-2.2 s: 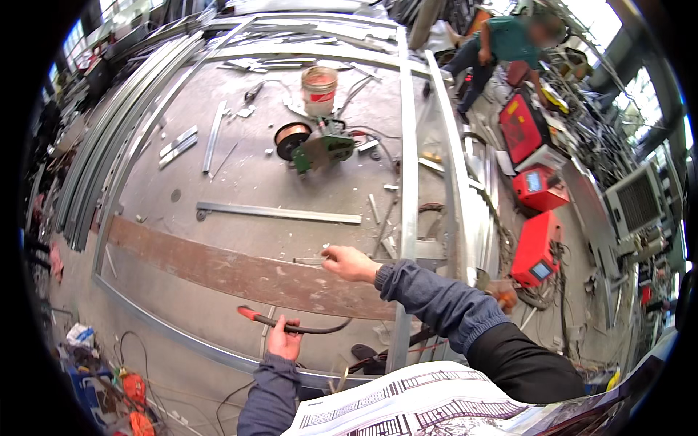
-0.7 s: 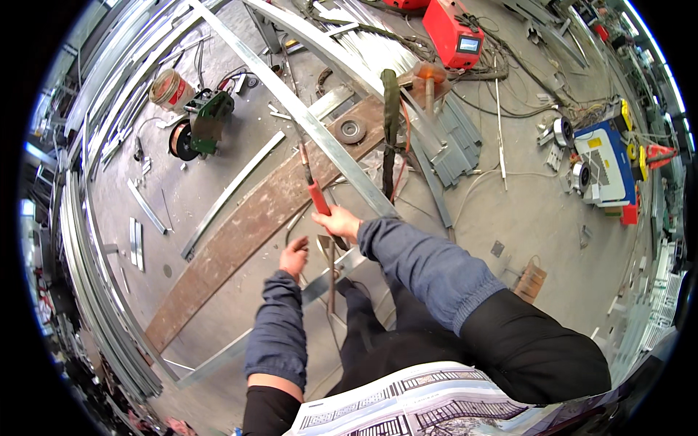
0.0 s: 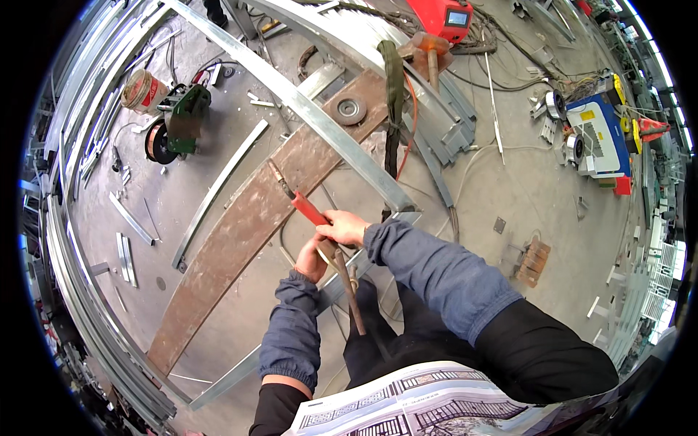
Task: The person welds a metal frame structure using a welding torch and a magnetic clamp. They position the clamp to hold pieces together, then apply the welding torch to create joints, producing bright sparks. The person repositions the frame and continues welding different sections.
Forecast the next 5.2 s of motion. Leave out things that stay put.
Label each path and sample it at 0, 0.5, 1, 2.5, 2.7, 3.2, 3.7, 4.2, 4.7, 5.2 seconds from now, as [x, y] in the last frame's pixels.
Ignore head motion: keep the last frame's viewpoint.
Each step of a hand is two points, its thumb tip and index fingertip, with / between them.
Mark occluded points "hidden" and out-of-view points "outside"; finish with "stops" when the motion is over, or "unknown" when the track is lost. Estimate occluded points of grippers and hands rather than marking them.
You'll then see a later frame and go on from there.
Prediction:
red-handled welding torch: [301, 203] [316, 214] [343, 250] [485, 213] [480, 218] [472, 225] [455, 242] [437, 239] [448, 236] [451, 240]
brass-colored C-clamp: [336, 262] [336, 262] [336, 262] [349, 268] [351, 269] [348, 272] [349, 274] stops
left hand: [322, 236]/[331, 228] [323, 239]/[324, 232] [326, 276]/[325, 272] [360, 282]/[362, 281] [365, 285]/[368, 286] [379, 291]/[374, 294] [387, 297]/[376, 293] [398, 305]/[379, 301] stops
right hand: [318, 228]/[321, 224] [394, 262]/[389, 259] [334, 255]/[328, 268] [469, 240]/[460, 230] [467, 246]/[459, 236] [485, 244]/[460, 222] [463, 255]/[446, 240] [444, 251]/[436, 239] [455, 250]/[444, 239] [459, 252]/[444, 242]

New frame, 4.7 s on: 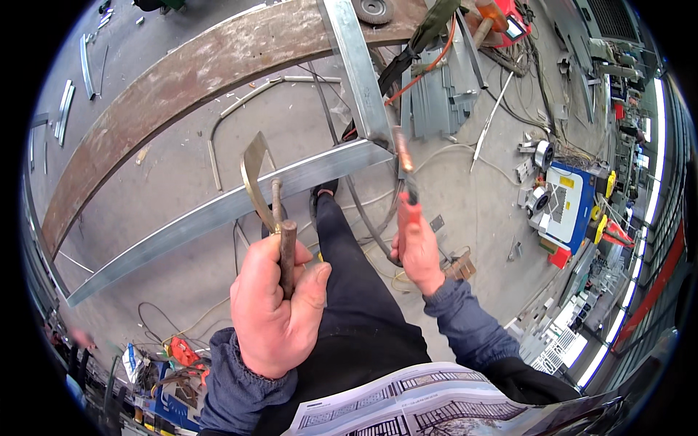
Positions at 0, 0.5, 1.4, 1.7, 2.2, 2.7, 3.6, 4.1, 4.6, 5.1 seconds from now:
red-handled welding torch: [409, 203] [412, 210] [390, 218] [391, 216] [392, 211] [418, 202] [389, 205] [384, 217] [381, 215] [377, 214]
brass-colored C-clamp: [263, 190] [264, 193] [263, 192] [266, 187] [259, 199] [223, 212] [239, 216] [265, 197] [271, 192] [272, 192]
left hand: [322, 270]/[295, 247] [319, 274]/[295, 253] [320, 289]/[291, 265] [326, 287]/[296, 260] [343, 263]/[327, 226] [350, 231]/[329, 216] [310, 267]/[293, 250] [307, 277]/[284, 265] [311, 283]/[287, 268] [311, 283]/[285, 268]
right hand: [414, 223]/[399, 204] [420, 228]/[399, 207] [392, 235]/[383, 221] [395, 233]/[383, 218] [392, 217]/[382, 203] [420, 208]/[402, 210] [390, 217]/[381, 204] [388, 237]/[377, 218] [384, 235]/[374, 214] [379, 234]/[368, 216]

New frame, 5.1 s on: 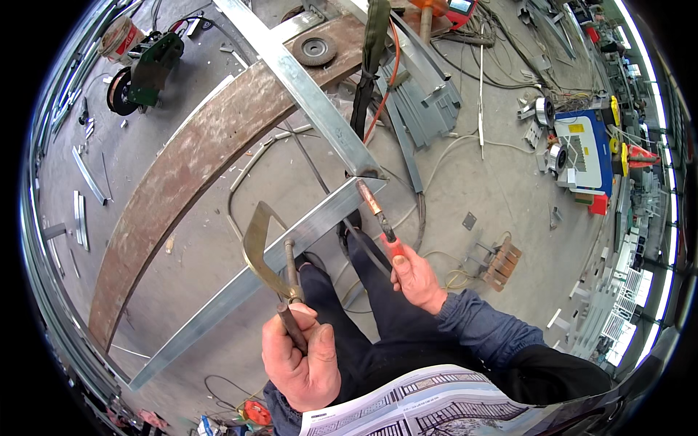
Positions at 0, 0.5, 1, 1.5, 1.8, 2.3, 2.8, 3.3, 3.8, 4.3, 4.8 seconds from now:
red-handled welding torch: [390, 239] [388, 238] [388, 239] [388, 238] [394, 241] [395, 242] [396, 244] [400, 249] [411, 217] [417, 198] [413, 195]
brass-colored C-clamp: [270, 257] [272, 258] [274, 259] [276, 261] [278, 261] [279, 259] [275, 259] [261, 257] [204, 243] [204, 237] [210, 233]
left hand: [328, 324]/[303, 317] [327, 327]/[301, 316] [329, 328]/[302, 311] [321, 321]/[296, 312] [321, 320]/[298, 310] [319, 319]/[295, 308] [321, 320]/[296, 308] [320, 306]/[302, 302] [280, 273]/[283, 273] [269, 276]/[257, 270] [281, 296]/[283, 243]
right hand: [396, 257]/[386, 243] [394, 257]/[384, 245] [394, 257]/[383, 247] [394, 255]/[383, 242] [400, 258]/[386, 245] [401, 261]/[387, 248] [403, 262]/[390, 248] [409, 268]/[396, 250] [423, 238]/[401, 218] [429, 220]/[402, 203] [430, 215]/[398, 204]

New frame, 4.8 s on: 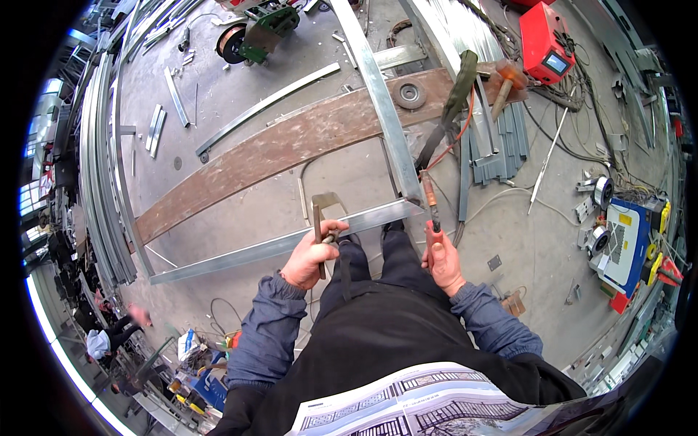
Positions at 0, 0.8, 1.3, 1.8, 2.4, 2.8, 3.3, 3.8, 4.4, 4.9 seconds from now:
red-handled welding torch: [435, 227] [446, 227] [414, 233] [246, 266] [142, 278] [138, 284] [148, 280] [150, 278] stops
brass-colored C-clamp: [324, 215] [323, 224] [228, 252] [156, 289] [145, 318] [183, 315] [189, 295] [161, 260] stops
left hand: [335, 253]/[347, 225] [322, 226]/[313, 197] [235, 308]/[223, 271] [164, 323]/[157, 306] [161, 344]/[155, 334] [190, 319]/[191, 315] [195, 294]/[196, 291] [156, 294]/[161, 290] [149, 278]/[151, 273] [150, 278]/[152, 273]
right hand: [437, 244]/[426, 228] [447, 243]/[437, 224] [417, 248]/[410, 225] [241, 282]/[254, 259] [136, 287]/[153, 281] [135, 289]/[143, 286] [143, 285]/[153, 277] [145, 280]/[156, 282] stops

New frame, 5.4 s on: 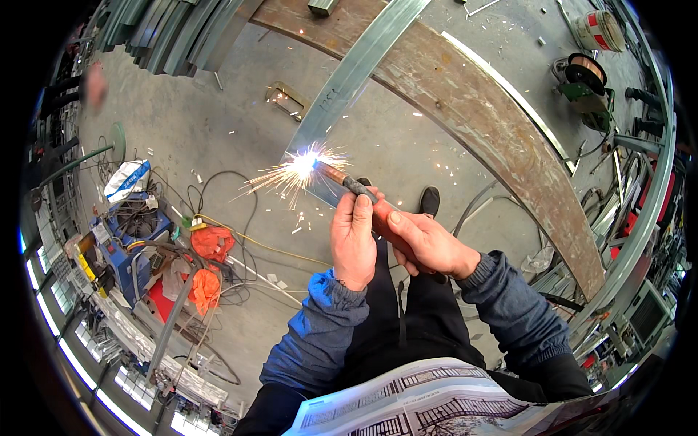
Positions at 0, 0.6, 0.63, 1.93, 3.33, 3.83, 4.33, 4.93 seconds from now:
red-handled welding torch: [374, 203] [378, 203] [378, 202] [395, 206] [380, 200] stops
left hand: [359, 198]/[377, 193] [366, 199]/[380, 191] [366, 199]/[380, 191] [389, 203]/[396, 194] [395, 220]/[371, 187] stops
right hand: [392, 212]/[381, 237] [397, 212]/[386, 241] [397, 212]/[386, 241] [408, 235]/[396, 222] [399, 202]/[376, 201] [402, 200]/[377, 202] [402, 198]/[377, 204] [401, 194]/[375, 202]

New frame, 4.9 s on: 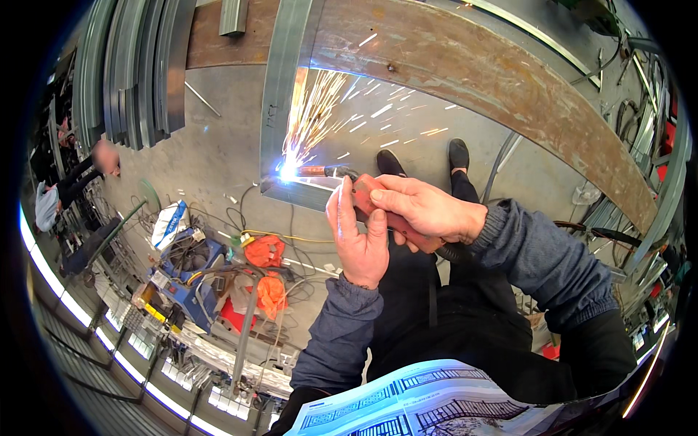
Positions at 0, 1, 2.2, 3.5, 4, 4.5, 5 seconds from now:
right hand: [374, 185]/[360, 196] [373, 191]/[365, 206] stops

